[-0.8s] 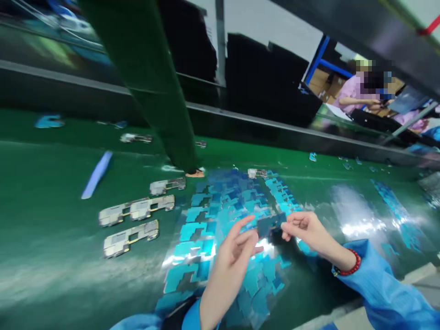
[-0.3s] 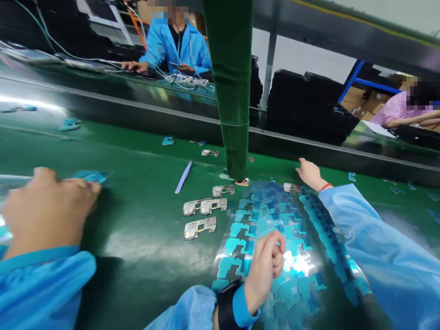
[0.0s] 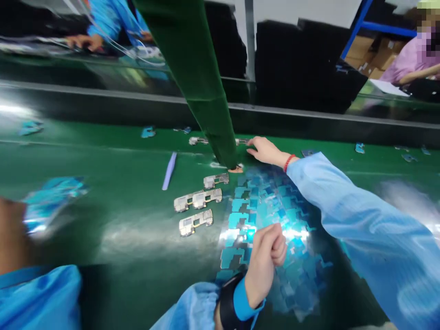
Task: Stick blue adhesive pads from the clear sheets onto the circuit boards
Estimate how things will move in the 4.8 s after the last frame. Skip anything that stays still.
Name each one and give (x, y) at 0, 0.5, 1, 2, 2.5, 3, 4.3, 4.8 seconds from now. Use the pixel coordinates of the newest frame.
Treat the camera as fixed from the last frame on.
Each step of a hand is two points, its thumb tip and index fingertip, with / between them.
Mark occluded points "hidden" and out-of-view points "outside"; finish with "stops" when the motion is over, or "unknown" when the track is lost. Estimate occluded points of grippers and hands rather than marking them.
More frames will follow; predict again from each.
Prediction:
circuit board with silver shields: (242, 142) (242, 142) (242, 142) (242, 142) (242, 142) (266, 144) (297, 258) (297, 248)
blue adhesive pad: hidden (299, 223) (301, 224) (300, 228) (290, 208) hidden hidden hidden
left hand: (287, 226)/(271, 254) (278, 220)/(266, 247) (297, 221)/(297, 227) (294, 230)/(286, 246) (281, 213)/(277, 229) (271, 206)/(275, 202) (306, 224)/(299, 215) (304, 220)/(292, 210)
right hand: (249, 152)/(249, 150) (305, 234)/(296, 213) (312, 228)/(300, 219) (294, 233)/(302, 251) (298, 207)/(305, 212) (267, 140)/(271, 132) unknown

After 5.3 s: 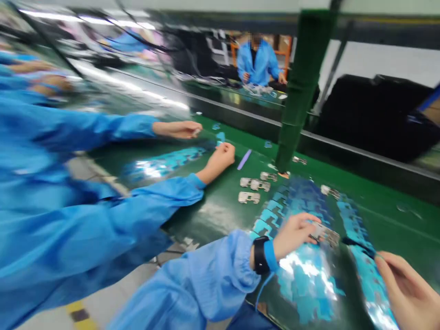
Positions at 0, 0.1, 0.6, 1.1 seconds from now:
circuit board with silver shields: (324, 235) (327, 232) (335, 236) (337, 236)
blue adhesive pad: (357, 245) (360, 243) (345, 252) (337, 247)
left hand: (321, 229)/(322, 224) (322, 227)/(323, 222) (326, 242)/(331, 231) (327, 249)/(331, 235)
right hand: (375, 267)/(380, 261) (376, 261)/(381, 257) (360, 256)/(361, 254) (352, 253)/(356, 254)

